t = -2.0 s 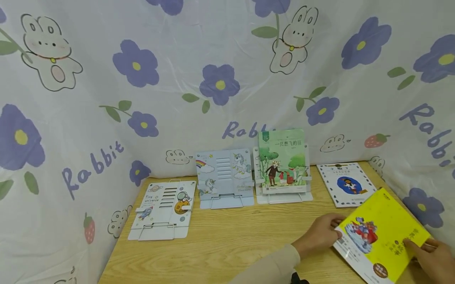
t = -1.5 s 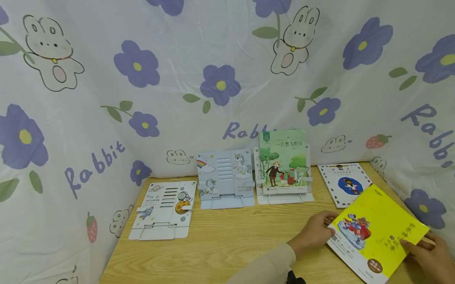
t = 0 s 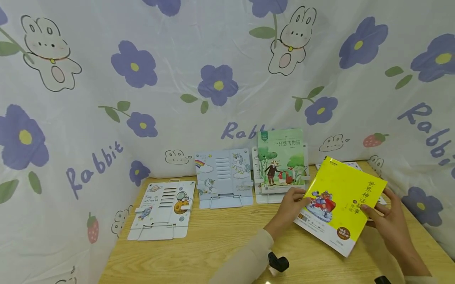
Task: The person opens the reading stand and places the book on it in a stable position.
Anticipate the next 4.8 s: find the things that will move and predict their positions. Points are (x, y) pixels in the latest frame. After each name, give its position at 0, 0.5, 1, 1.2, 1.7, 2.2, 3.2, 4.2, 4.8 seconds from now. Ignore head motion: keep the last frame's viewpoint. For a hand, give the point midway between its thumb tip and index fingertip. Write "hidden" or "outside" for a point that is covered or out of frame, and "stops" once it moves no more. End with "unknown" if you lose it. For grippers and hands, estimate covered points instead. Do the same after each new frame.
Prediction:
yellow book: (339, 204) (322, 196) (309, 189) (304, 187) (293, 182) (281, 176) (256, 168) (234, 154) (227, 152)
left hand: (301, 193) (291, 184) (279, 180) (275, 179) (264, 174) (252, 170) (230, 165) (209, 156) (203, 153)
right hand: (362, 192) (344, 181) (328, 173) (323, 170) (311, 163) (295, 161) (272, 167) (252, 165) (245, 162)

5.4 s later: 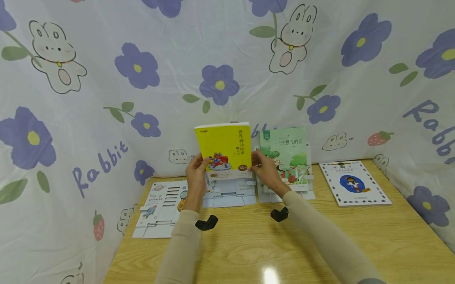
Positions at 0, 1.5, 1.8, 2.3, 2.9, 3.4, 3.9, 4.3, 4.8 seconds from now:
yellow book: (225, 152) (221, 159) (223, 161) (222, 161) (223, 163) stops
left hand: (202, 154) (199, 159) (199, 159) (199, 160) (200, 163) (199, 167) stops

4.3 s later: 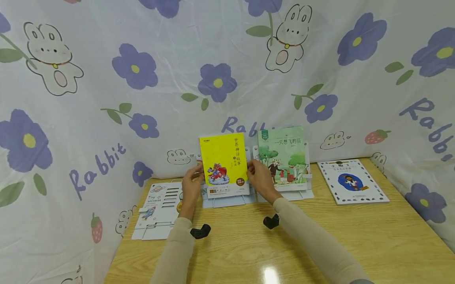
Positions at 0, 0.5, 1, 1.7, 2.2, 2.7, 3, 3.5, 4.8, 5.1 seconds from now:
white astronaut-print reading stand: (166, 206) (166, 206) (166, 206) (166, 206) (166, 206) (166, 206) (166, 206) (167, 206) (169, 214) (169, 215)
left hand: (197, 169) (197, 170) (198, 171) (197, 172) (185, 177) (161, 191) (144, 198) (136, 207) (139, 214) (141, 213)
right hand: (240, 167) (241, 169) (242, 169) (241, 170) (226, 184) (207, 205) (198, 211) (192, 210) (191, 217) (192, 218)

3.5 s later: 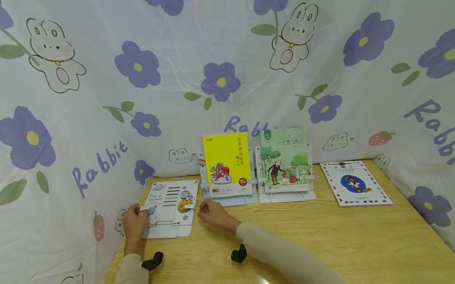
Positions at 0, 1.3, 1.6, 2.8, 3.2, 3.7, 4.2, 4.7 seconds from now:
white astronaut-print reading stand: (168, 205) (171, 214) (170, 214) (167, 211) (165, 212) (160, 213) stops
left hand: (137, 205) (141, 212) (142, 212) (135, 205) (134, 202) (132, 200) (133, 199) (130, 188)
right hand: (194, 209) (192, 217) (193, 218) (190, 212) (185, 215) (178, 224) (174, 229) (175, 229)

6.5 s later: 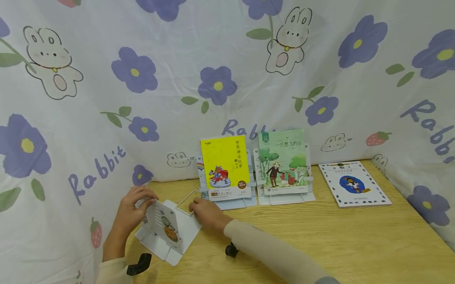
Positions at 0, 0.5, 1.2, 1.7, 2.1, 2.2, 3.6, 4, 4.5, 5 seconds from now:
left hand: (151, 198) (151, 198) (150, 199) (151, 198) (150, 198) (150, 198) (163, 192) (166, 191) stops
right hand: (187, 210) (188, 210) (186, 211) (186, 210) (186, 209) (186, 208) (175, 210) stops

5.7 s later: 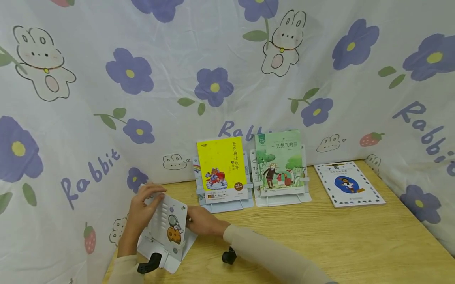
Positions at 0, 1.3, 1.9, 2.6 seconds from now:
left hand: (161, 191) (136, 205) (137, 207) (139, 212)
right hand: (175, 215) (178, 238) (179, 236) (188, 229)

